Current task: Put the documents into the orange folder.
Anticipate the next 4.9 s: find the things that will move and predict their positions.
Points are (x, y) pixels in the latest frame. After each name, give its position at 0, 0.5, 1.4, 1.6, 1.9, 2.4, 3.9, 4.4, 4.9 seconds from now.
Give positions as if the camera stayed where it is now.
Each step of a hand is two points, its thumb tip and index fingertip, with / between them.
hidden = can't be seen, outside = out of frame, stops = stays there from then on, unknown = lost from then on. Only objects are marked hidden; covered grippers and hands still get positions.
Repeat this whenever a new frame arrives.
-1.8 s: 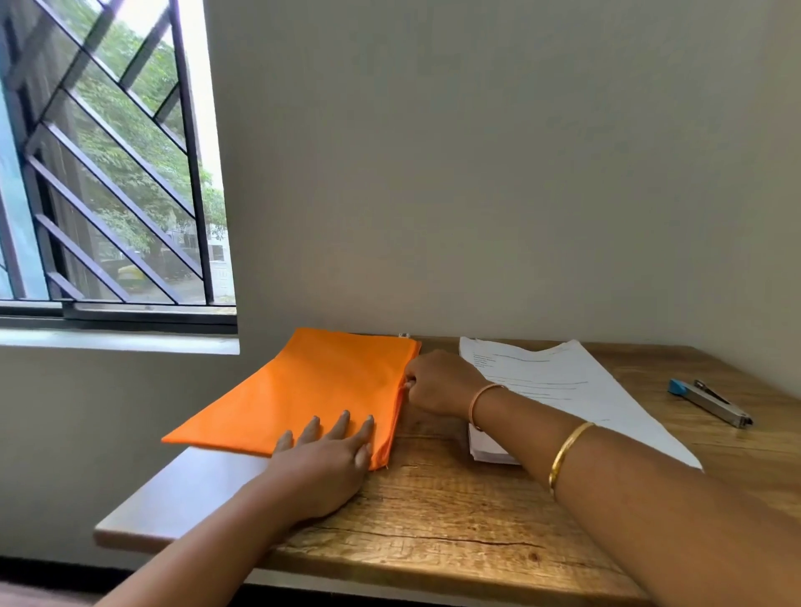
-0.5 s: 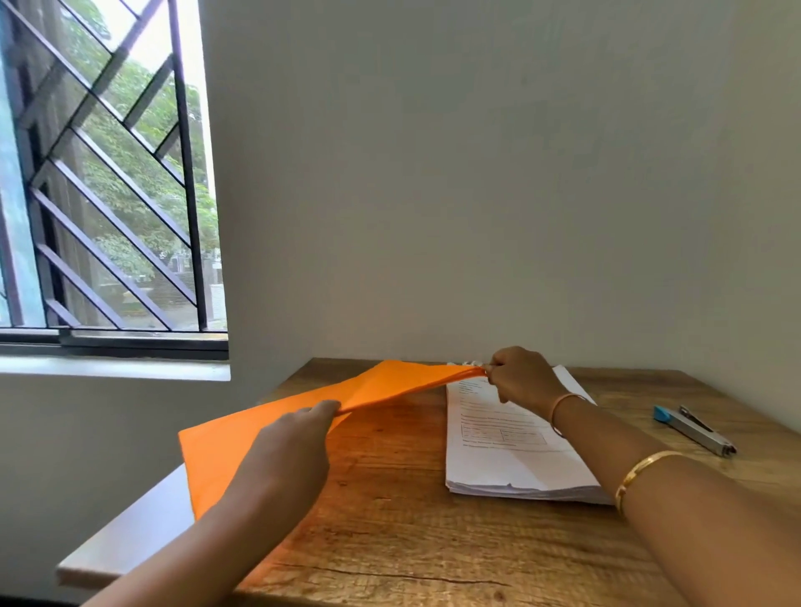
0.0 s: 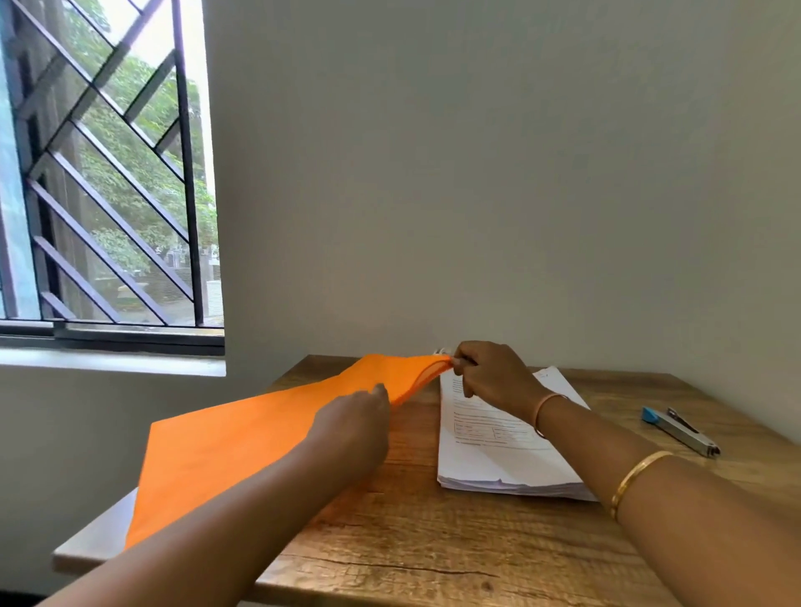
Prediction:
orange fabric folder: (285, 426) (290, 408) (323, 410) (334, 413) (341, 412) (342, 401) (342, 401) (348, 397) (341, 396)
paper bundle with printed form on top: (507, 432) (507, 432) (507, 432) (507, 432) (507, 432) (507, 432) (491, 387) (513, 404) (514, 405)
left hand: (370, 416)/(371, 386) (355, 413)/(347, 419) (404, 403)/(368, 414) (403, 382)/(371, 409) (397, 383)/(370, 408) (405, 399)/(400, 400) (427, 367)/(428, 361) (420, 417)/(399, 408) (381, 415)/(375, 409)
right hand: (456, 357)/(456, 374) (427, 372)/(431, 364) (515, 400)/(510, 405) (522, 400)/(518, 405) (526, 400)/(522, 403) (522, 424)/(552, 399) (532, 399)/(520, 391) (556, 417)/(549, 409) (555, 415)/(549, 408)

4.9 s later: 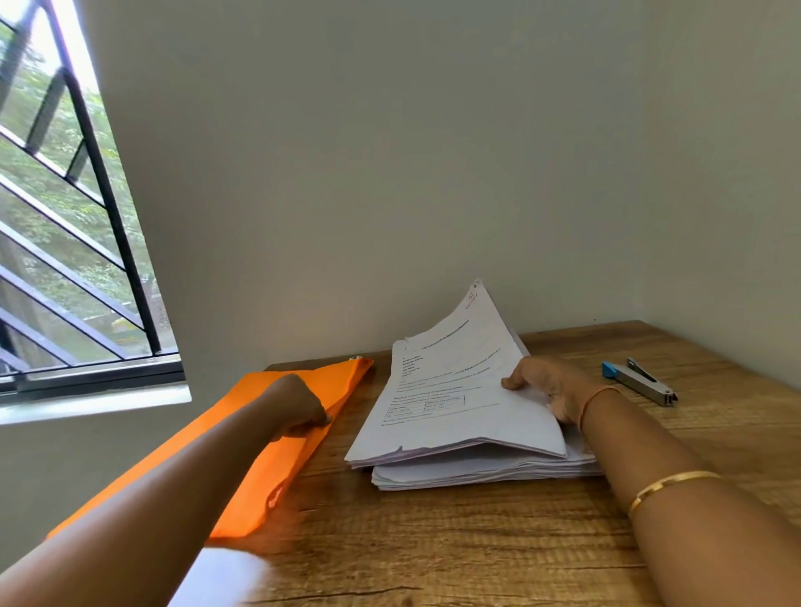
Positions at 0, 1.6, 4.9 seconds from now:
orange fabric folder: (235, 419) (229, 456) hidden
paper bundle with printed form on top: (453, 388) (452, 386) (350, 403)
left hand: (325, 419)/(315, 416) (333, 444)/(319, 440) unknown
right hand: (504, 388)/(500, 381) (506, 389)/(501, 382) (409, 396)/(400, 384)

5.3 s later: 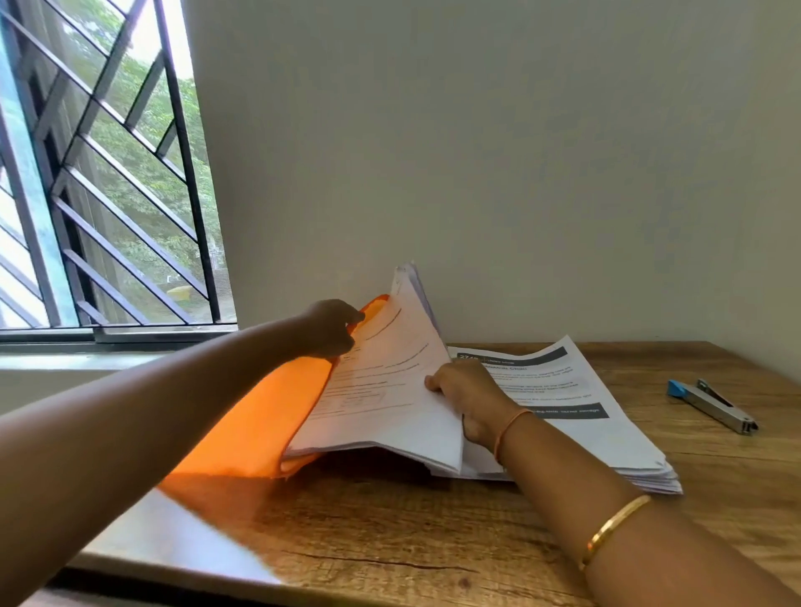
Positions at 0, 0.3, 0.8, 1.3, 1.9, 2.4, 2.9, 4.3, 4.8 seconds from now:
orange fabric folder: hidden hidden (243, 418) (270, 417) (295, 418) (305, 425) (318, 434) (281, 400) (281, 400)
paper bundle with printed form on top: (382, 386) (374, 376) (377, 371) (367, 396) (370, 369) (369, 382) hidden hidden hidden
paper bundle with numbered dark header: (557, 407) (557, 407) (557, 407) (557, 407) (557, 407) (557, 407) (557, 407) (493, 397) (499, 337)
right hand: (432, 387)/(423, 369) (442, 382)/(434, 375) (437, 379)/(435, 371) (396, 372)/(406, 373) (353, 374)/(353, 368) (359, 393)/(352, 391) (437, 375)/(431, 385) (531, 387)/(553, 372) (561, 350)/(560, 350)

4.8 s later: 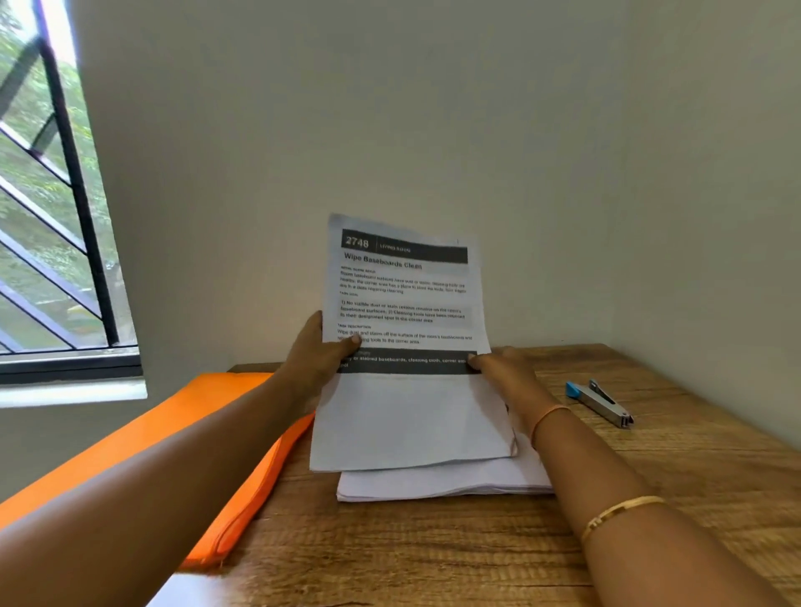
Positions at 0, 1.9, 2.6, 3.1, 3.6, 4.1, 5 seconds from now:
orange fabric folder: (163, 432) (210, 468) (138, 465) (98, 495) (138, 487) (107, 456) (155, 455)
paper bundle with numbered dark header: (407, 350) (403, 406) (305, 423) (264, 431) (234, 447) (268, 396) hidden
left hand: (363, 338)/(353, 318) (272, 413)/(267, 410) (228, 362)/(244, 362) (223, 397)/(238, 369) (244, 397)/(246, 384) (268, 388)/(285, 367) (299, 432)/(298, 422)
right hand: (470, 360)/(470, 360) (448, 407)/(437, 397) (375, 417)/(357, 417) (332, 422)/(327, 413) (277, 425)/(267, 424) (271, 419)/(257, 414) (403, 377)/(395, 380)

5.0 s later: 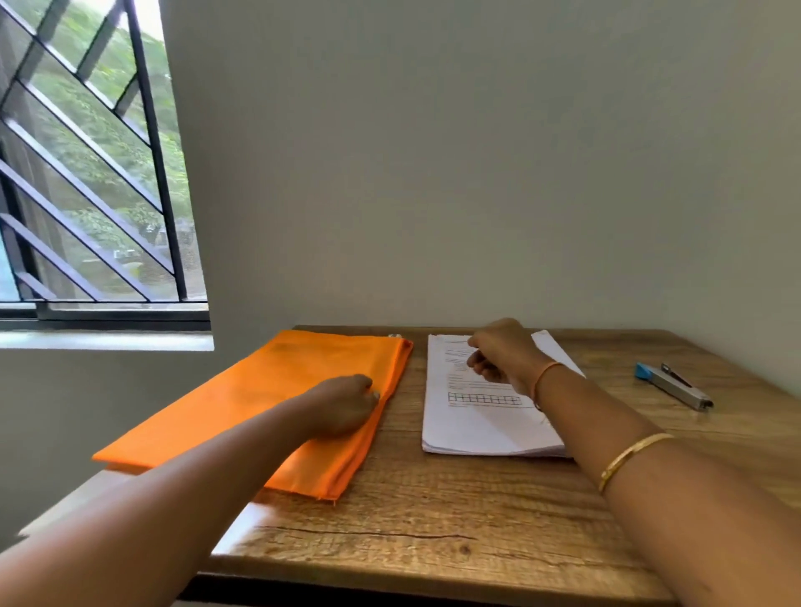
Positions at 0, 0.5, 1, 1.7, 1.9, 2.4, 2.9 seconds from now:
orange fabric folder: (275, 394) (295, 390) stops
paper bundle with grid worksheet on top: (491, 394) (491, 394) (532, 391) (513, 390) (516, 372) (533, 328) (564, 276)
left hand: (377, 389)/(370, 381) (446, 380)/(440, 356) (437, 374)/(426, 377) (434, 379)/(430, 369) (436, 366)/(428, 350) (438, 325)/(422, 309) (463, 314)/(456, 303)
right hand: (478, 346)/(469, 348) (506, 396)/(525, 365) (507, 391)/(534, 371) (491, 383)/(511, 373) (508, 365)/(519, 356) (549, 330)/(543, 327) (566, 307)/(564, 299)

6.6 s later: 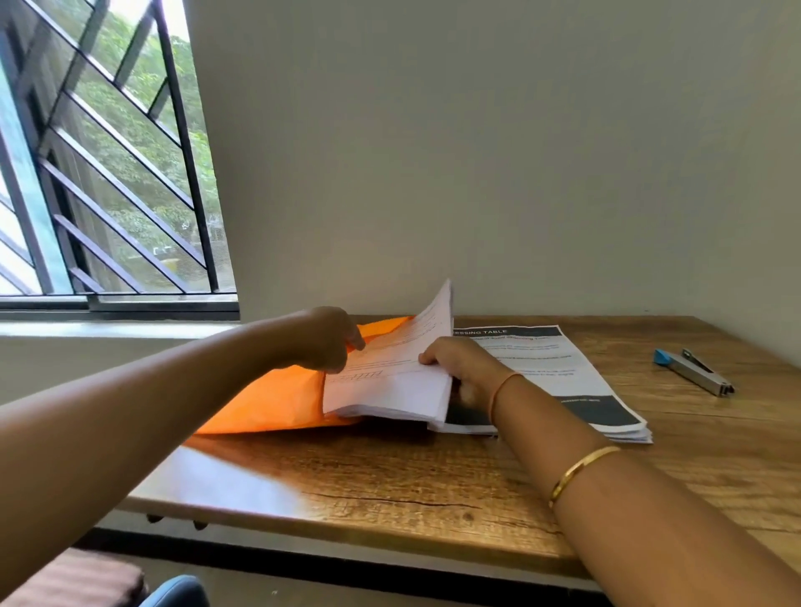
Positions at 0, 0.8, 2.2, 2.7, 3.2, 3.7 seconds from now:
orange fabric folder: (285, 390) (321, 389) (299, 377) stops
paper bundle titled Dressing Table: (536, 373) (536, 373) (536, 373) (538, 369) (547, 294) (558, 247)
left hand: (341, 362)/(362, 351) (380, 329)/(380, 345) (463, 365)/(462, 338) (464, 369)/(453, 360) (469, 302)/(467, 288) (468, 291)/(463, 276)
right hand: (427, 364)/(422, 351) (383, 354)/(375, 356) (561, 343)/(561, 351) (560, 359)/(568, 356) (574, 336)/(569, 331) (585, 292)/(583, 280)

